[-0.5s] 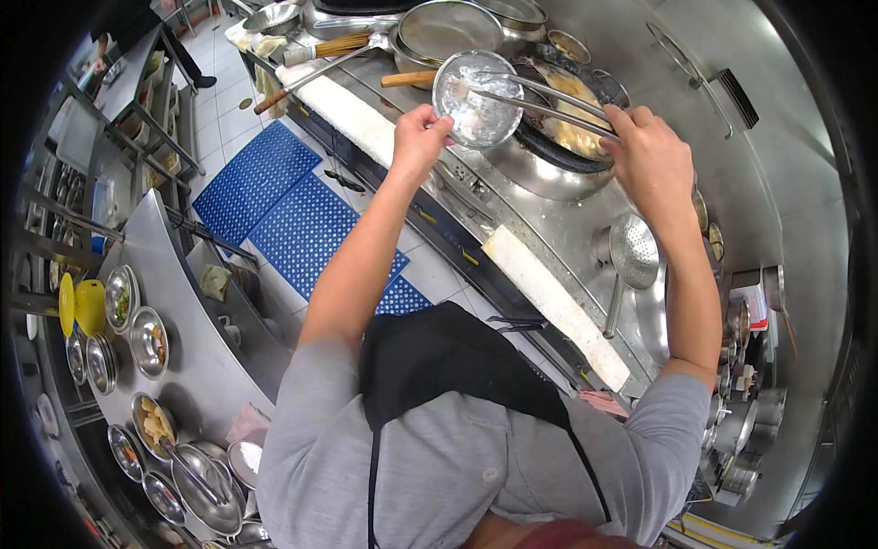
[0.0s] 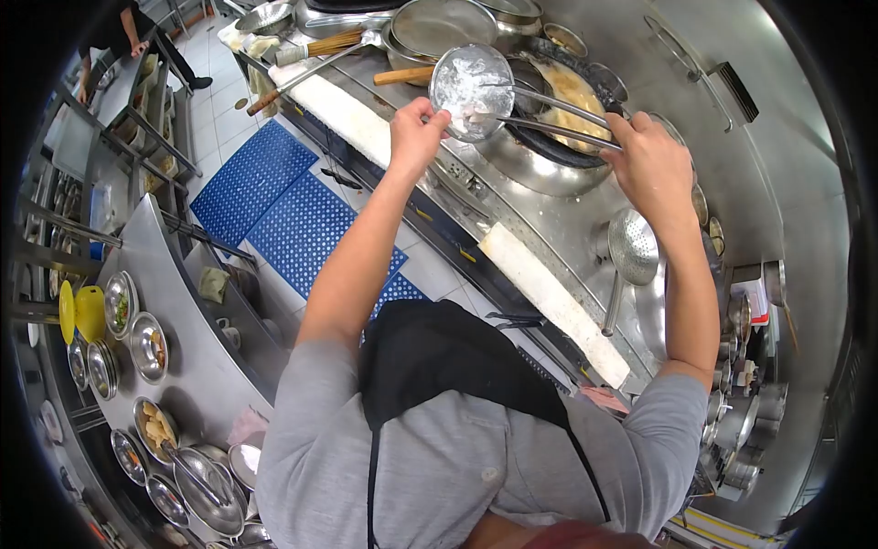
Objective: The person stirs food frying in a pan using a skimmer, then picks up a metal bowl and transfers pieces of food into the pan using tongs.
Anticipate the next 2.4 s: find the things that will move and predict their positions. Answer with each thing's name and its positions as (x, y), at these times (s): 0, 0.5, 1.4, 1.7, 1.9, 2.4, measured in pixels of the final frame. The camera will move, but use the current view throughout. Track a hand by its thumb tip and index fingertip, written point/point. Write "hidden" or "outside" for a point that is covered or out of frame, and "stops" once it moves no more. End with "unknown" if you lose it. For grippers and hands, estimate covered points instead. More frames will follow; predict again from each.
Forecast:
small metal bowl with flour: (472, 93) (482, 99) (512, 100) (517, 115) (522, 131) (503, 120)
long metal tongs: (556, 117) (570, 119) (581, 124) (616, 111) (632, 106) (627, 97)
flour-coated piece of food: (462, 118) (478, 119) (508, 110) (551, 87) (590, 80) hidden
left hand: (447, 115)/(436, 126) (457, 120)/(445, 130) (486, 121)/(471, 128) (498, 129)/(488, 137) (498, 143)/(493, 146) (477, 140)/(470, 146)
right hand: (613, 153)/(616, 128) (623, 149)/(626, 132) (629, 156)/(631, 135) (658, 145)/(667, 137) (655, 134)/(666, 129) (635, 122)/(643, 134)

